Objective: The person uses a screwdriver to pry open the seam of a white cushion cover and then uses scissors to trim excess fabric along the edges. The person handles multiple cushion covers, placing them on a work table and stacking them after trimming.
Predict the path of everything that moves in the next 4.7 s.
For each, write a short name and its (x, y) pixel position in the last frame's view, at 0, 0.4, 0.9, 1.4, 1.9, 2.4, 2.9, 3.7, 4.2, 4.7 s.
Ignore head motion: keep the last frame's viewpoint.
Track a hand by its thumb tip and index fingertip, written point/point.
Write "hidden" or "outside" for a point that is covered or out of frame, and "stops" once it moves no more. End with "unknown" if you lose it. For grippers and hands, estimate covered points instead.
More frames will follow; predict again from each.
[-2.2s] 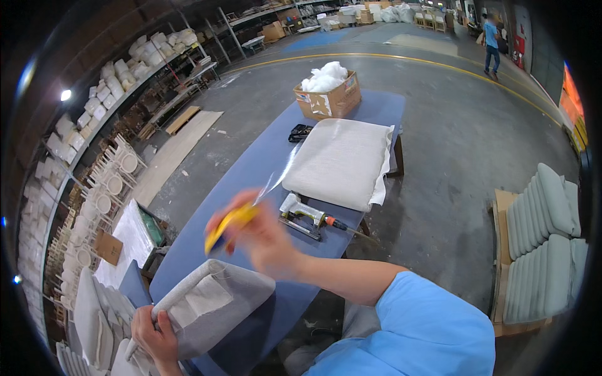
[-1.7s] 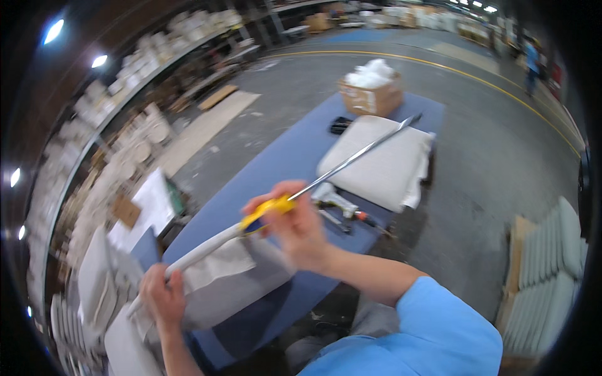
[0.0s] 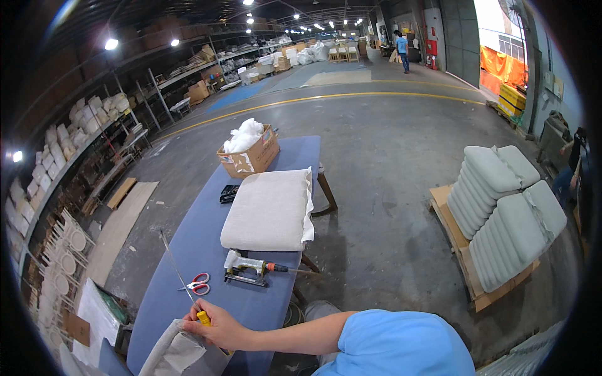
yellow-handled screwdriver: (198, 309) (121, 250) (181, 247) (120, 326) (153, 318) (188, 325) (222, 343) (235, 249) (195, 339) (195, 342)
white seat cushion: (183, 357) (152, 362) (160, 364) (165, 348) (173, 336) (177, 336) (177, 334) (166, 320) (168, 345) (167, 344)
left hand: outside outside outside (203, 357)/(155, 359) (233, 350)/(182, 347) (237, 347)/(186, 341) (238, 338)/(187, 328) (214, 350)/(163, 329) outside/(163, 368) outside/(169, 370)
right hand: (183, 322)/(193, 320) (114, 252)/(122, 248) (174, 241)/(172, 249) (119, 329)/(113, 316) (160, 355)/(150, 337) (202, 349)/(182, 335) (233, 372)/(212, 341) (221, 262)/(216, 258) (191, 351)/(188, 347) (188, 354)/(191, 351)

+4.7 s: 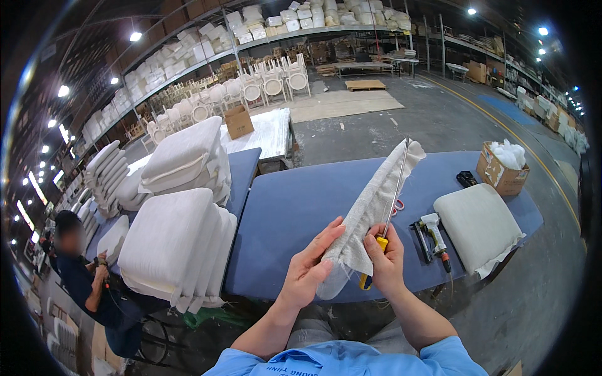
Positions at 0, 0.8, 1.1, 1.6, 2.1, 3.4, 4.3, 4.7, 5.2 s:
yellow-handled screwdriver: (384, 237) (395, 238) (424, 217) (371, 232) (399, 196) (424, 148) (429, 121) (428, 131) (423, 130)
white seat cushion: (369, 214) (363, 208) (366, 206) (362, 201) (359, 203) (359, 217) (369, 209) (362, 202) (357, 204)
left hand: (328, 268)/(342, 228) (349, 266)/(333, 222) (352, 262)/(338, 221) (352, 256)/(339, 218) (353, 257)/(339, 218) (360, 271)/(361, 252) (351, 269)/(351, 249) (345, 260)/(340, 242) (342, 259)/(333, 243)
right hand: (368, 237)/(370, 237) (401, 227)/(394, 228) (427, 233)/(423, 201) (329, 230)/(337, 221) (349, 205)/(353, 195) (412, 139)/(415, 140) (394, 127)/(398, 126) (409, 132)/(414, 129) (402, 131)/(406, 129)

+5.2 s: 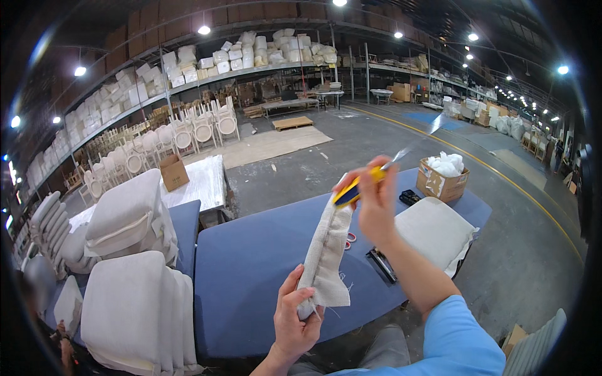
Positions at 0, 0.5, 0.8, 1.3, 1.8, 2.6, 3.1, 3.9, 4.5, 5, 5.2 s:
yellow-handled screwdriver: (383, 169) (380, 151) (393, 157) (388, 151) (391, 157) (360, 165) (370, 158) (370, 141) (392, 135) (390, 142) (396, 140)
white seat cushion: (327, 249) (342, 249) (345, 250) (343, 248) (345, 251) (345, 255) (349, 253) (349, 245) (352, 244) (358, 243) (348, 245)
left hand: (323, 303)/(313, 291) (333, 308)/(330, 293) (337, 309)/(333, 293) (338, 310)/(335, 293) (338, 309)/(334, 293) (335, 308)/(329, 293) (335, 307)/(330, 295) (337, 309)/(328, 297) (343, 312)/(331, 300) (346, 313)/(335, 303) (341, 313)/(333, 297)
right hand: (364, 173)/(366, 170) (361, 158)/(367, 154) (370, 156)/(375, 153) (361, 159)/(366, 152) (371, 159)/(376, 153) (361, 160)/(366, 155) (365, 154)/(370, 149) (362, 145)/(367, 139) (369, 139)/(372, 137) (380, 140)/(383, 138) (378, 144)/(382, 141)

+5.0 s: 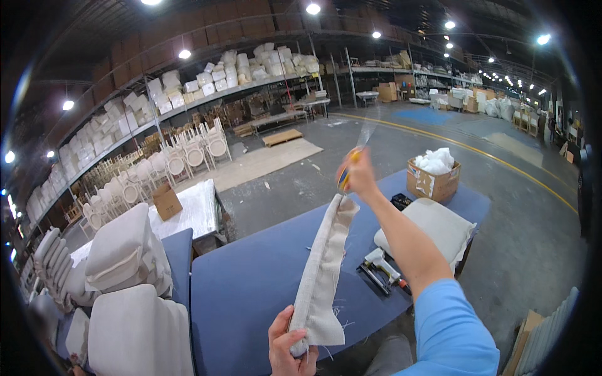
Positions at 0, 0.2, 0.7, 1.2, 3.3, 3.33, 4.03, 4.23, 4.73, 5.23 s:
yellow-handled screwdriver: (357, 153) (363, 151) (344, 205) (295, 258) (369, 286) (368, 286) (401, 234) (392, 228) (331, 279) (327, 289)
white seat cushion: (323, 271) (313, 273) (290, 284) (284, 281) (284, 318) (284, 319) (308, 316) (312, 314) (324, 316) (324, 318)
left hand: (319, 341)/(301, 334) (315, 340)/(299, 328) (296, 327)/(261, 305) (302, 325)/(269, 305) (249, 351)/(232, 302) (267, 348)/(257, 302) (287, 308)/(275, 285) (288, 309)/(280, 284) (271, 314)/(266, 295) (220, 320)/(213, 300)
right hand: (346, 153)/(350, 150) (344, 158)/(348, 155) (326, 214)/(324, 202) (274, 289)/(273, 264) (361, 284)/(362, 286) (360, 285)/(360, 287) (406, 236)/(396, 236) (394, 232)/(385, 231) (334, 279)/(339, 274) (352, 302)/(335, 297)

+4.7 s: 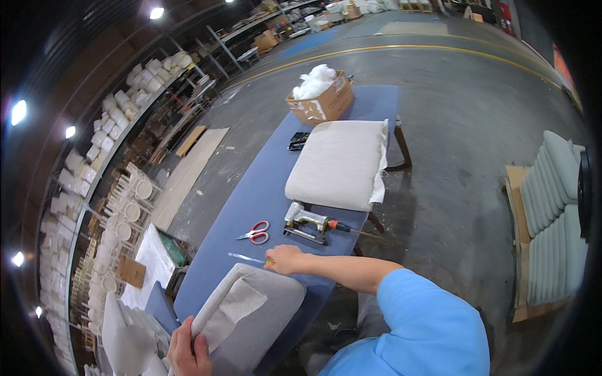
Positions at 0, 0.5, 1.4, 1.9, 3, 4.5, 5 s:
white seat cushion: (245, 318) (257, 313) (247, 339) (253, 350) (241, 310) hidden hidden
white seat cushion: (339, 164) (339, 164) (339, 164) (318, 113) (363, 164) (362, 155) (362, 165)
left hand: (196, 341)/(186, 327) (176, 361)/(165, 349) (182, 371)/(174, 359) (193, 374)/(184, 361) (191, 368)/(183, 355) (208, 281)/(208, 274) (255, 213)/(253, 211)
right hand: (262, 264)/(266, 256) (270, 287)/(260, 287) (358, 205)/(338, 186) (331, 90)/(328, 74) (415, 176)/(420, 166) (405, 177)/(398, 166) (386, 155)/(384, 162)

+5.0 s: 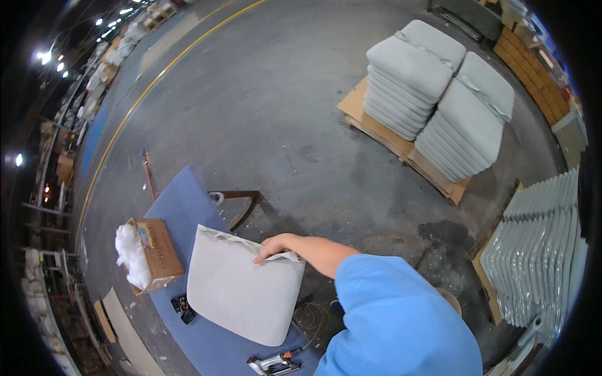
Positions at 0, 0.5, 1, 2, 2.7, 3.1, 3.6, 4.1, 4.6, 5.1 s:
white seat cushion: hidden hidden (295, 314) (409, 51) (495, 102) (478, 124) (478, 115) (474, 120) (477, 116) (480, 112)
white seat cushion: (245, 285) (255, 285) (432, 140) (509, 139) (506, 239) (495, 239) (503, 212) (502, 209) (496, 217) (530, 182)
left hand: outside outside outside/(196, 374) (392, 39)/(386, 39) (502, 86)/(496, 84) (454, 99)/(441, 101) (450, 96)/(444, 100) (445, 102)/(439, 113) (464, 99)/(455, 87) (485, 135)/(480, 141)
right hand: (254, 263)/(255, 258) (276, 282)/(275, 270) (454, 178)/(452, 163) (523, 160)/(523, 157) (516, 255)/(517, 252) (506, 256)/(505, 257) (515, 228)/(515, 228) (514, 223)/(514, 224) (508, 235)/(509, 235) (550, 200)/(550, 198)

